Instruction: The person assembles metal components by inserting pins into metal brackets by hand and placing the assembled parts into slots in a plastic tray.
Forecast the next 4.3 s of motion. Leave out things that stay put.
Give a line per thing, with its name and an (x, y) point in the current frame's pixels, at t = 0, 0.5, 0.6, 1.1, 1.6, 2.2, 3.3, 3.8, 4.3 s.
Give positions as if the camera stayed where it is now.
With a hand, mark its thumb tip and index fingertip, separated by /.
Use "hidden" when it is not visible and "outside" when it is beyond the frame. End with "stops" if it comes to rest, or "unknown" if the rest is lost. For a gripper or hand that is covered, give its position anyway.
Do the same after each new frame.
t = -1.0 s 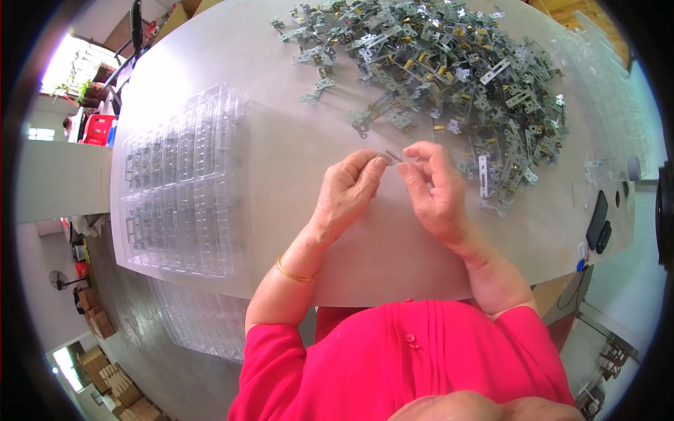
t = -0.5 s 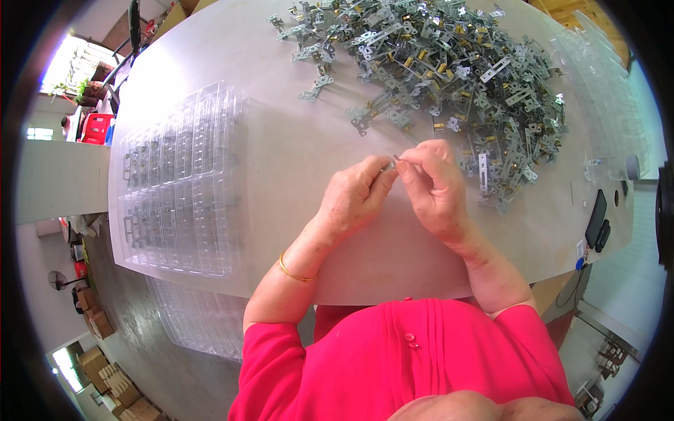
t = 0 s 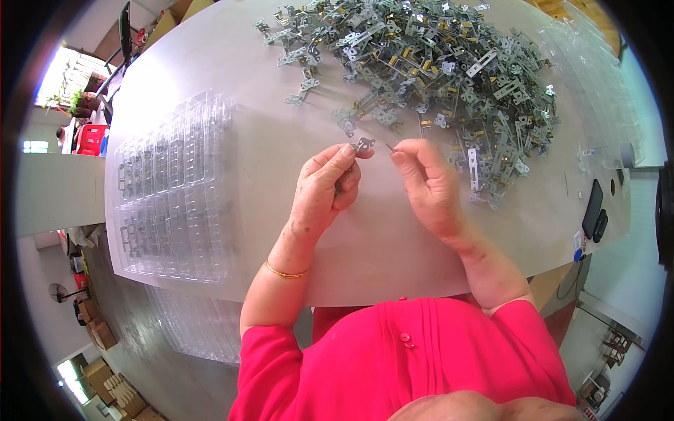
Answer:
grey metal bracket with brass part: (359, 147) (366, 152) (366, 153) (375, 162) (391, 185) (367, 175) (369, 153) (372, 159) (374, 157)
thin steel pin: (391, 148) (384, 152) (384, 152) (381, 152) (404, 147) (401, 153) (385, 156) (382, 154) (409, 137)
left hand: (346, 146)/(368, 156) (353, 150)/(373, 157) (355, 150)/(372, 158) (370, 161)/(377, 163) (389, 186)/(381, 185) (351, 146)/(376, 153) (362, 154)/(368, 173) (371, 166)/(366, 169) (371, 162)/(373, 175)
right hand: (395, 156)/(398, 155) (391, 160)/(394, 160) (390, 161)/(393, 161) (396, 157)/(387, 156) (403, 156)/(403, 160) (404, 164)/(403, 161) (392, 164)/(394, 166) (394, 163)/(394, 157) (410, 150)/(410, 150)

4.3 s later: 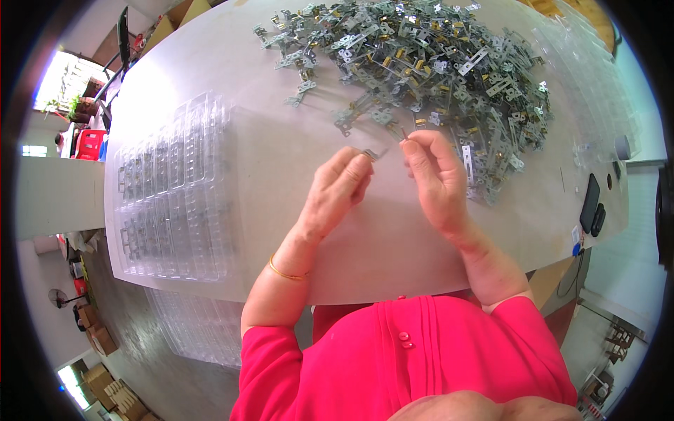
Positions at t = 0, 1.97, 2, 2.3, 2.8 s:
thin steel pin: (404, 135) (393, 141) (394, 139) (401, 132) (387, 146)
left hand: (367, 161)/(370, 174) (379, 178)/(370, 166) (378, 176)/(370, 163) (373, 170)/(376, 169) (374, 168)/(363, 151)
right hand: (405, 147)/(405, 148) (398, 150)/(394, 149) (401, 148)/(397, 147) (411, 140)/(410, 135) (396, 155)/(398, 151)

